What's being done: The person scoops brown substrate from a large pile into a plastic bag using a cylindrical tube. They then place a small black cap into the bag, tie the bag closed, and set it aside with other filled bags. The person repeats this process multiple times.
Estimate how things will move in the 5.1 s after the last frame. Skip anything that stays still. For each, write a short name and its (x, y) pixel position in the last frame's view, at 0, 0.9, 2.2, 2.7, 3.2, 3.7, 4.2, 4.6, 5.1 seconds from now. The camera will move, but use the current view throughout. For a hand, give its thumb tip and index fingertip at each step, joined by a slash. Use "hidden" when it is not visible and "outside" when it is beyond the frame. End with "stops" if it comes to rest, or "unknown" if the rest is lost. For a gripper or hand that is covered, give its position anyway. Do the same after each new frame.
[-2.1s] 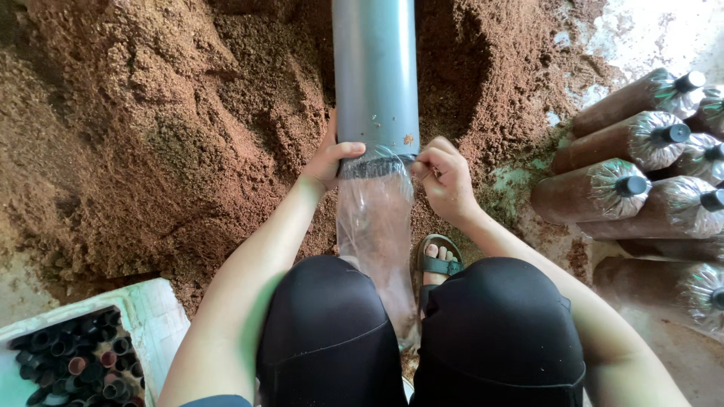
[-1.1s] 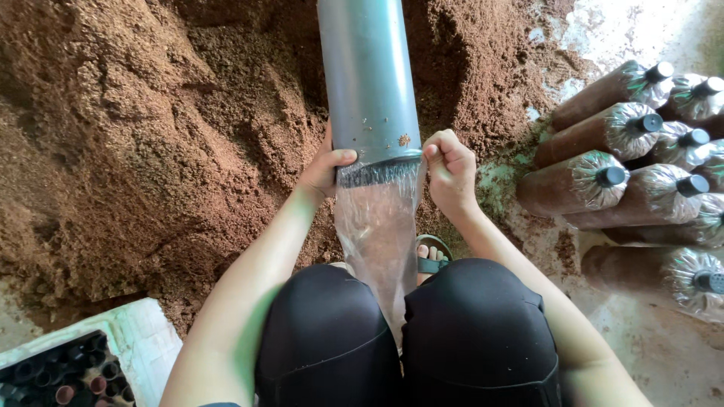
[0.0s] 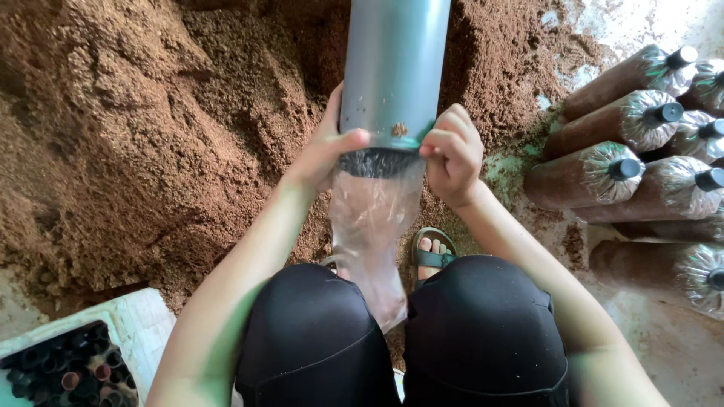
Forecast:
gray cylindrical tube: (394, 66) (378, 67) (361, 63) (375, 69) (370, 66) (402, 57) outside (369, 3) (379, 150)
clear plastic bag: (371, 226) (369, 232) (366, 225) (372, 232) (385, 220) (382, 215) (415, 205) (427, 259) (423, 300)
left hand: (380, 146)/(352, 87) (348, 147)/(347, 124) (321, 135)/(344, 136) (334, 148)/(345, 123) (355, 151)/(343, 95) (372, 132)/(355, 71) (417, 73)/outside (335, 99)/(327, 57) (402, 183)/(367, 149)
right hand: (424, 153)/(422, 147) (412, 141)/(415, 144) (408, 152)/(400, 137) (412, 146)/(422, 150) (398, 146)/(404, 115) (414, 183)/(457, 63) (412, 80)/outside (380, 132)/outside (372, 231)/(425, 145)

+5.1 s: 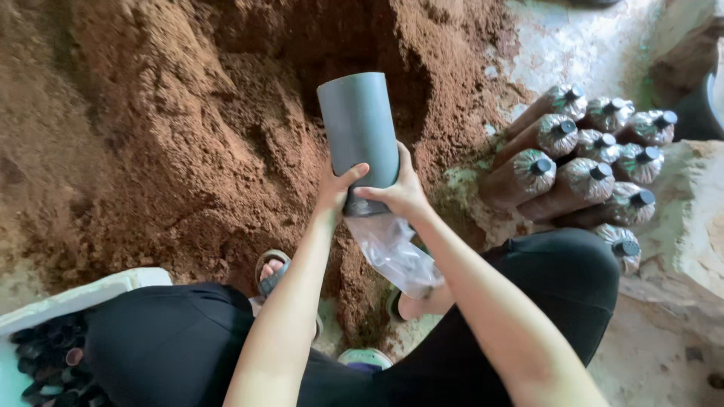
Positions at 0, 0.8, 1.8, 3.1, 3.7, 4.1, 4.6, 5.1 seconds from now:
gray cylindrical tube: (359, 138) (364, 195) (356, 189) (356, 209) (367, 199) (368, 220) (367, 192) (357, 131)
clear plastic bag: (393, 251) (371, 304) (374, 277) (368, 300) (373, 289) (378, 313) (387, 281) (379, 224)
left hand: (374, 160)/(351, 142) (375, 230)/(355, 217) (369, 212)/(347, 208) (363, 206)/(345, 206) (376, 201)/(353, 191) (364, 243)/(349, 250) (367, 216)/(346, 221) (358, 151)/(339, 161)
right hand: (353, 193)/(391, 138) (348, 239)/(386, 197) (346, 232)/(379, 203) (349, 242)/(373, 222) (355, 236)/(386, 211) (356, 257)/(387, 232) (361, 220)/(384, 200) (353, 158)/(372, 143)

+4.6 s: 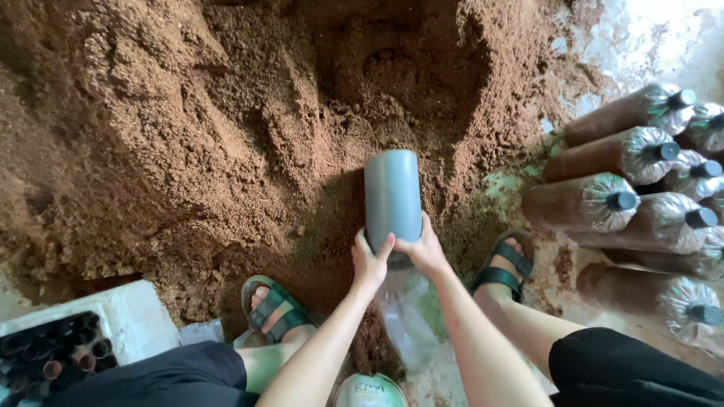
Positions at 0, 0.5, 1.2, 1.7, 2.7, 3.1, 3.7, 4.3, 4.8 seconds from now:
gray cylindrical tube: (393, 200) (386, 117) (398, 106) (411, 113) (424, 122) (384, 209) (358, 123) (359, 85) (402, 92)
clear plastic bag: (408, 313) (402, 237) (407, 233) (415, 257) (429, 249) (408, 310) (390, 240) (393, 209) (405, 226)
left hand: (392, 233)/(363, 229) (385, 146)/(358, 150) (396, 196)/(357, 125) (423, 229)/(361, 135) (466, 200)/(378, 141) (408, 236)/(360, 228) (374, 155)/(337, 143) (376, 135)/(331, 95) (409, 186)/(356, 87)
right hand: (384, 240)/(412, 209) (378, 153)/(402, 133) (377, 183)/(433, 109) (397, 243)/(466, 112) (430, 215)/(439, 147) (397, 240)/(409, 218) (360, 166)/(376, 140) (363, 155)/(382, 95) (402, 181)/(428, 85)

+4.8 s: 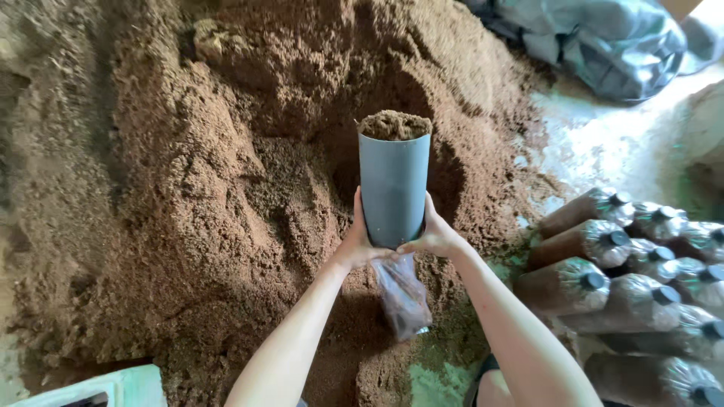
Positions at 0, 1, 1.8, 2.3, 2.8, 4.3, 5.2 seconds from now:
gray cylindrical tube: (394, 187) (427, 244) (423, 216) (406, 288) (425, 257) (436, 176) (445, 201)
clear plastic bag: (402, 294) (416, 358) (403, 339) (400, 396) (408, 372) (434, 285) (406, 293)
left hand: (403, 256)/(359, 183) (412, 322)/(381, 224) (436, 303)/(386, 228) (432, 330)/(385, 312) (429, 286)/(400, 275) (445, 251)/(403, 181) (420, 302)/(394, 205)
right hand: (397, 255)/(414, 182) (397, 324)/(463, 241) (428, 304)/(446, 258) (415, 336)/(413, 322) (421, 286)/(434, 286) (437, 240)/(459, 190) (425, 287)/(464, 208)

